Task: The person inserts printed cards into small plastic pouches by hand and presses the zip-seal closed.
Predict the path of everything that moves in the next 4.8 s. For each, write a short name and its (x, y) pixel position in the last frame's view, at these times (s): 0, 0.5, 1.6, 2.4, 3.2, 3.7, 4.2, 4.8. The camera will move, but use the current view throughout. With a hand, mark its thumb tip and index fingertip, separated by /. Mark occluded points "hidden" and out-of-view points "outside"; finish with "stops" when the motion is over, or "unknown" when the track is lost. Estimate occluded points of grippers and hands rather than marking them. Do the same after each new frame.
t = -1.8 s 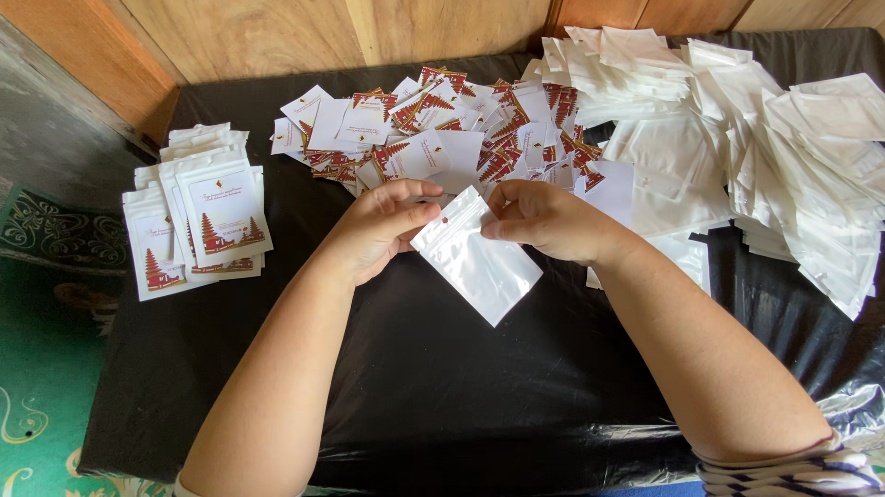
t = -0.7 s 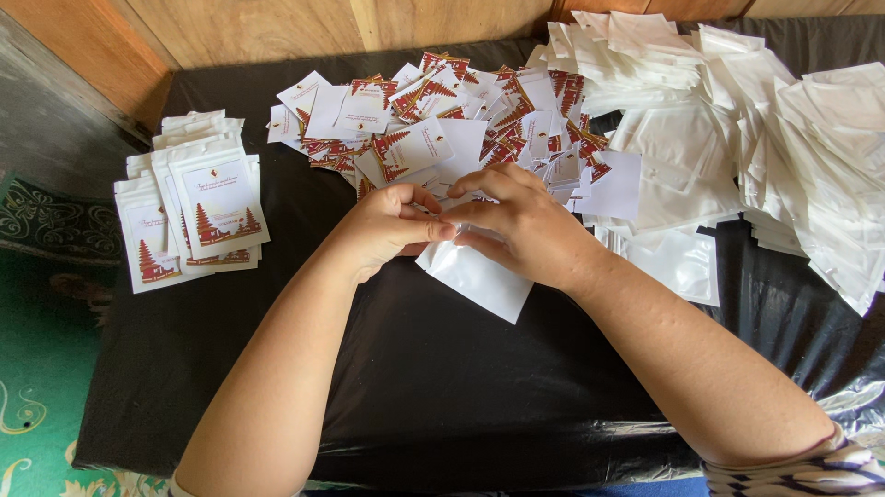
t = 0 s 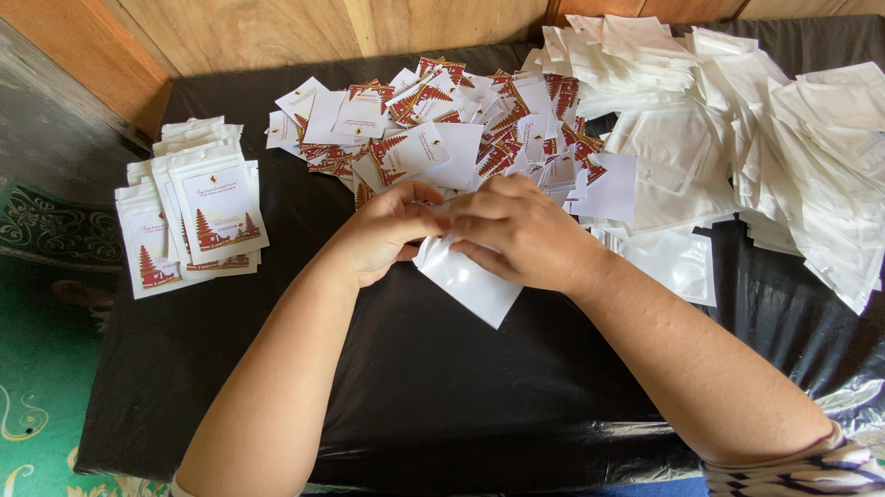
small white zip pouch with clear front: (473, 273) (474, 287) (445, 281) (430, 286) (442, 285) (438, 270) (441, 272) (444, 261)
left hand: (452, 220)/(439, 202) (459, 228)/(446, 203) (447, 213)/(489, 229) (450, 227)/(483, 238) (452, 227)/(477, 202) (464, 229)/(478, 202) (462, 228)/(477, 199) (442, 206)/(460, 192)
right hand: (452, 240)/(450, 235) (461, 247)/(463, 253) (467, 244)/(474, 232) (466, 264)/(448, 243) (478, 258)/(459, 247) (479, 253)/(451, 228) (473, 248)/(452, 226) (559, 128)/(552, 129)

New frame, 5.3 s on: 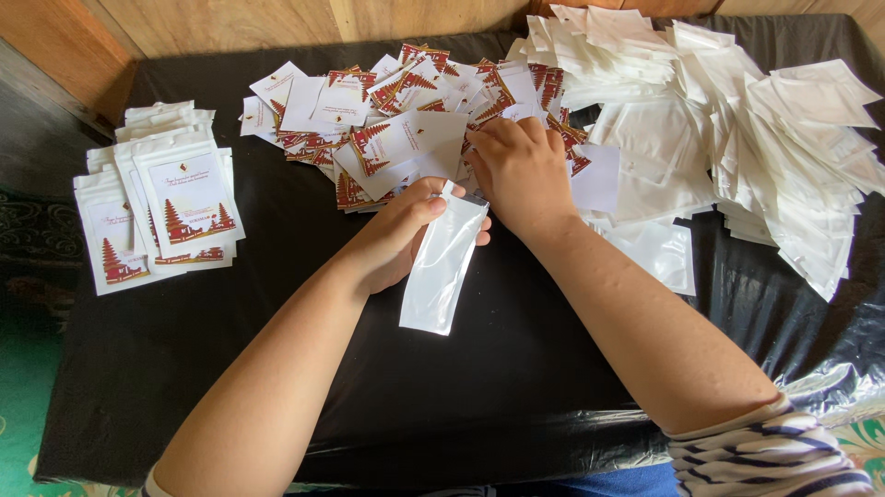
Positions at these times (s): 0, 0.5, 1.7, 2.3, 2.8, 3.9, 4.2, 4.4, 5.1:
small white zip pouch with clear front: (441, 261) (444, 261) (443, 260) (444, 261) (440, 260) (441, 262) (445, 263) (446, 264) (420, 275)
white card with red temple print: hidden hidden hidden (493, 172) (524, 195) (540, 150) (504, 163) (504, 172) (501, 200)
left hand: (442, 200)/(466, 192) (448, 205)/(470, 199) (446, 206)/(464, 197) (446, 209)/(465, 200) (441, 203)/(461, 196) (438, 210)/(464, 201) (438, 211)/(470, 200) (442, 214)/(485, 198) (424, 214)/(481, 193)
right hand: (475, 155)/(477, 146) (485, 157)/(474, 155) (471, 169)/(489, 170) (482, 177)/(472, 133) (530, 184)/(532, 162) (561, 158)/(536, 141) (525, 168)/(503, 155) (527, 182)/(503, 174) (524, 199)/(499, 178)

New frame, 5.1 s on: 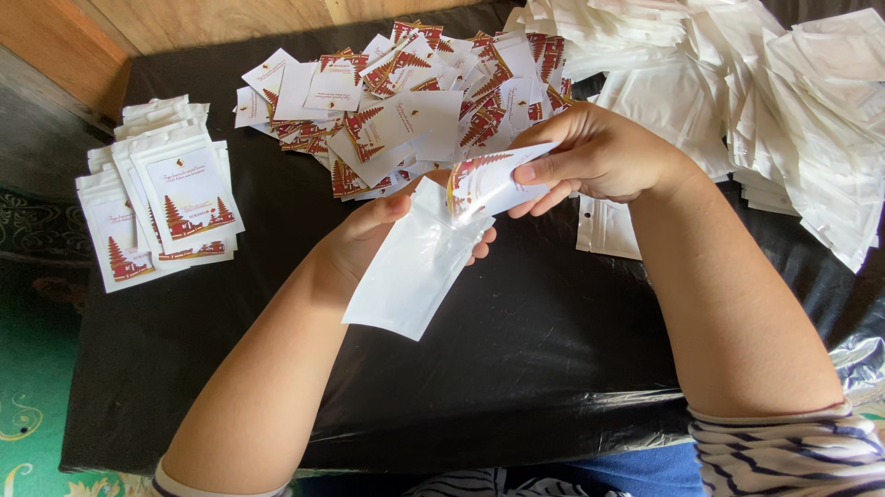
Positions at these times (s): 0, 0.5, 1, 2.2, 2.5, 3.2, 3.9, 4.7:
small white zip pouch with clear front: (413, 262) (415, 268) (413, 266) (420, 278) (425, 281) (426, 277) (423, 270) (414, 255)
white card with red temple print: (498, 181) (492, 176) (505, 199) (505, 216) (506, 218) (501, 221) (489, 196) (467, 161)
left hand: (413, 199)/(474, 175) (420, 201)/(489, 171) (412, 203)/(479, 183) (424, 225)/(485, 203) (435, 228)/(486, 205) (445, 220)/(484, 203) (439, 210)/(496, 213) (396, 195)/(474, 172)
right hand: (522, 179)/(496, 158) (519, 170)/(476, 141) (529, 175)/(498, 167) (524, 190)/(495, 188) (525, 191)/(494, 190) (514, 201)/(481, 205) (508, 160)/(472, 132) (512, 122)/(495, 105)

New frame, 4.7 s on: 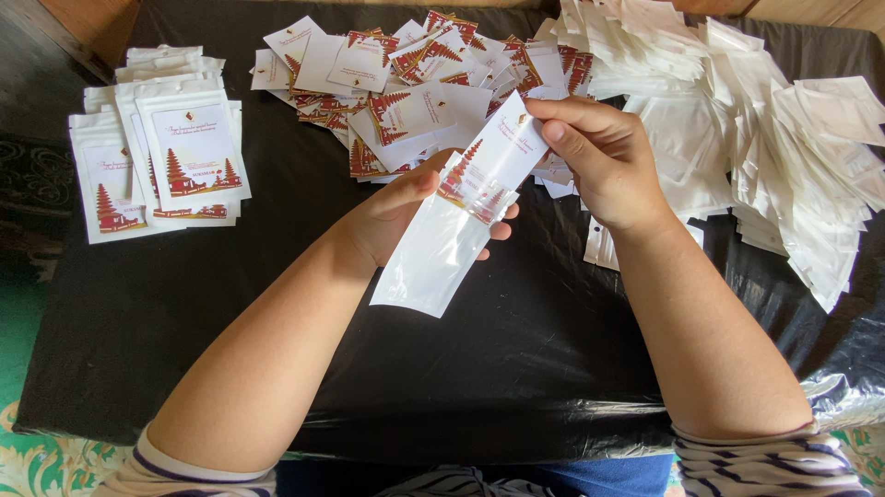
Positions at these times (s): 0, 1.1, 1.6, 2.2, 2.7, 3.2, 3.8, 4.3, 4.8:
small white zip pouch with clear front: (440, 242) (446, 249) (447, 246) (444, 234) (448, 237) (442, 222) (446, 235) (453, 244) (454, 213)
white card with red temple print: (495, 157) (492, 173) (477, 190) (456, 210) (450, 221) (445, 208) (444, 238) (447, 258) (451, 228)
left hand: (437, 179)/(506, 169) (441, 191)/(498, 154) (447, 189)/(502, 150) (438, 178)/(484, 134) (432, 180)/(477, 137) (432, 172)/(475, 135) (434, 175)/(476, 136) (446, 182)/(486, 143) (448, 163)/(483, 132)
right hand: (547, 125)/(531, 106) (536, 137)/(524, 123) (516, 155)/(503, 143) (500, 183)/(479, 153) (482, 207)/(473, 163) (473, 200)/(471, 147) (478, 203)/(473, 182) (483, 214)/(473, 213) (486, 184)/(479, 170)

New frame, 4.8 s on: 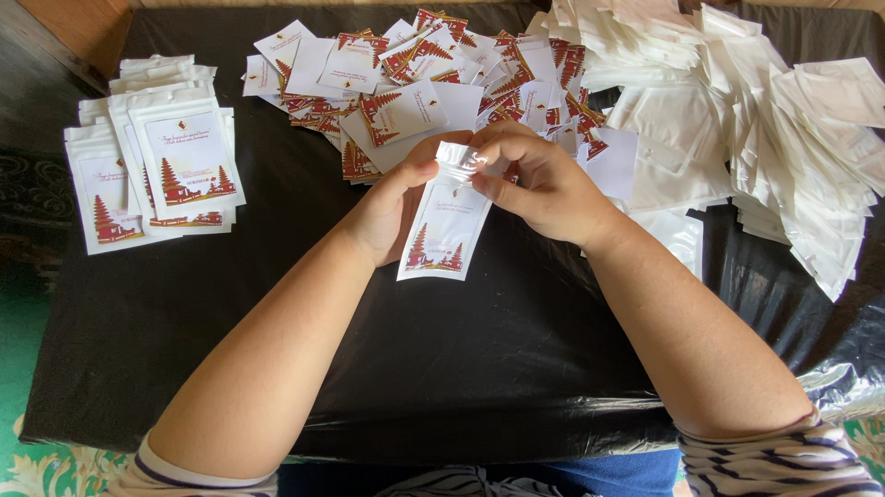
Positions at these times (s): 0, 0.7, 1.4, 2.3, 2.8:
small white zip pouch with clear front: (447, 214) (458, 192) stops
white card with red temple print: (444, 229) (458, 209) stops
left hand: (438, 164)/(473, 132) (458, 153)/(456, 134) (437, 159)/(457, 161) (422, 139)/(462, 164) (422, 143)/(459, 136)
right hand: (477, 184)/(469, 170) (471, 148)/(479, 139) (487, 156)/(474, 159) (517, 159)/(487, 173) (516, 153)/(487, 167)

